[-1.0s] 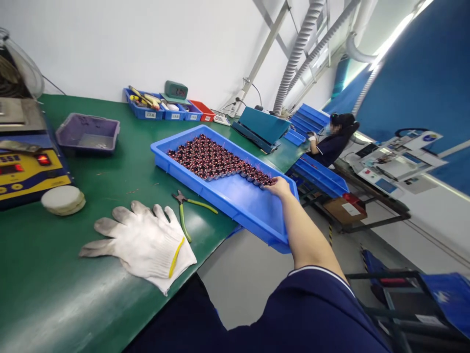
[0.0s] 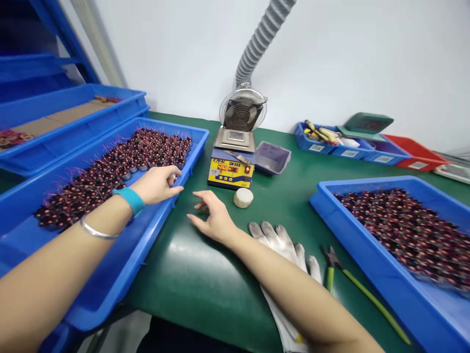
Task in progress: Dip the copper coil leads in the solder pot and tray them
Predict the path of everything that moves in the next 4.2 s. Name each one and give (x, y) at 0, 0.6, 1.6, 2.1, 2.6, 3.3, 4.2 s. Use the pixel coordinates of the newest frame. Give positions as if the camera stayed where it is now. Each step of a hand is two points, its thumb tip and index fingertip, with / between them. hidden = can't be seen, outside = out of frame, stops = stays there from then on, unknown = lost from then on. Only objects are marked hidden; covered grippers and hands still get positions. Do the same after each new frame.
copper coil with wire leads: (171, 179) (153, 188) (214, 205) (220, 201) (215, 206) (214, 209) (209, 216)
left hand: (183, 187)/(180, 173) (157, 202)/(156, 180) (206, 227)/(206, 198) (171, 152)/(167, 175) (206, 186)/(198, 197) (204, 180)/(195, 191) (193, 195)/(180, 200)
right hand: (190, 216)/(191, 196) (194, 221)/(194, 210) (204, 215)/(206, 192) (205, 207)/(213, 194) (205, 210)/(212, 197) (199, 213)/(215, 207) (197, 219)/(212, 214)

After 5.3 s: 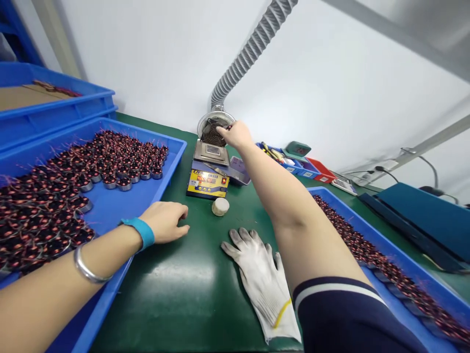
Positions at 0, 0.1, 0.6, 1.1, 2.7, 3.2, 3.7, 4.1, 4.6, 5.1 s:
copper coil with wire leads: (222, 131) (218, 131) (207, 135) hidden (456, 325) outside hidden hidden hidden hidden
copper coil with wire leads: hidden hidden hidden hidden hidden hidden (207, 220) (211, 228) (222, 208) (204, 225)
right hand: (218, 126)/(226, 130) (213, 126)/(222, 124) (205, 131)/(214, 126) unknown

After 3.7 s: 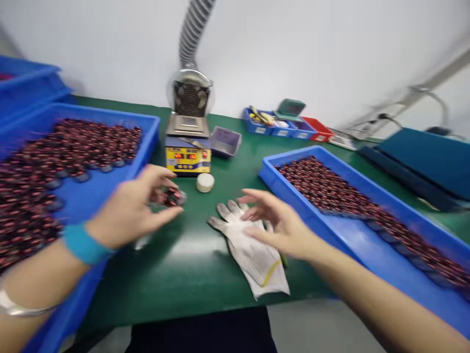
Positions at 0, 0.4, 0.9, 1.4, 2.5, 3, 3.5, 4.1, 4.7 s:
copper coil with wire leads: (174, 198) (181, 207) (191, 183) (171, 204) (183, 196) (183, 201) (189, 205) (202, 144) (189, 98)
left hand: (172, 205)/(170, 177) (177, 214)/(181, 191) (181, 202)/(170, 195) (158, 169)/(145, 193) (150, 170)/(154, 174) (175, 199)/(171, 207) (159, 169)/(157, 185) (168, 172)/(166, 191) (178, 196)/(172, 200)
right hand: (248, 227)/(244, 190) (178, 220)/(175, 193) (182, 195)/(184, 177) (164, 219)/(173, 198) (181, 205)/(185, 192) (181, 210)/(181, 196) (178, 222)/(189, 196) (191, 150)/(199, 142) (182, 92)/(189, 94)

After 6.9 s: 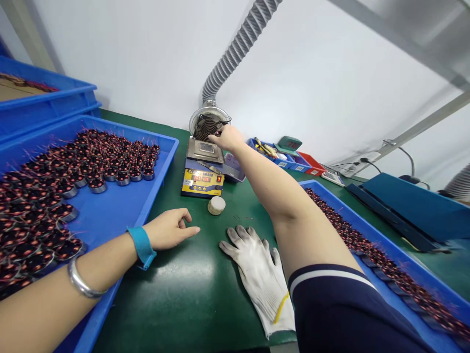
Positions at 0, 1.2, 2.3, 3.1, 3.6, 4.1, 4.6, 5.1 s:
copper coil with wire leads: (216, 136) (228, 148) (433, 307) hidden hidden hidden hidden hidden
copper coil with wire leads: hidden hidden hidden hidden hidden hidden (117, 191) (196, 216)
right hand: (209, 136)/(217, 135) (222, 148)/(224, 143) (416, 294)/(436, 304) unknown

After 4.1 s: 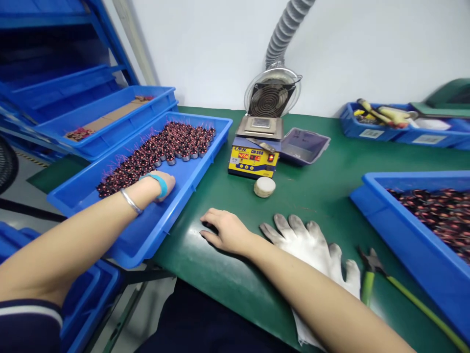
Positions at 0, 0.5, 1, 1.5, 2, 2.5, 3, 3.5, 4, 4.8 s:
copper coil with wire leads: hidden (176, 161) (229, 188) (223, 196) (226, 192) (222, 196) (256, 164) (277, 95) (263, 103) hidden
left hand: (160, 200)/(172, 189) (192, 169)/(183, 151) (233, 191)/(227, 176) (209, 153)/(201, 161) (228, 186)/(222, 185) (205, 147)/(199, 159) (230, 173)/(226, 180) (235, 197)/(230, 194) stops
right hand: (202, 233)/(200, 225) (204, 223)/(200, 208) (223, 197)/(228, 183) (215, 203)/(222, 188) (219, 200)/(224, 186) (215, 204)/(221, 189) (247, 165)/(255, 158) (270, 91)/(275, 98) (258, 101)/(267, 101) unknown

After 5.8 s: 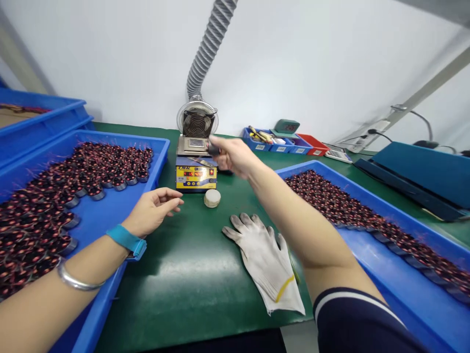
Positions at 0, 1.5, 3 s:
copper coil with wire leads: (214, 149) (223, 235) (210, 129)
left hand: (186, 199)/(182, 197) (193, 233)/(193, 240) (186, 230)/(177, 224)
right hand: (207, 136)/(211, 150) (223, 244)/(216, 228) (206, 124)/(212, 131)

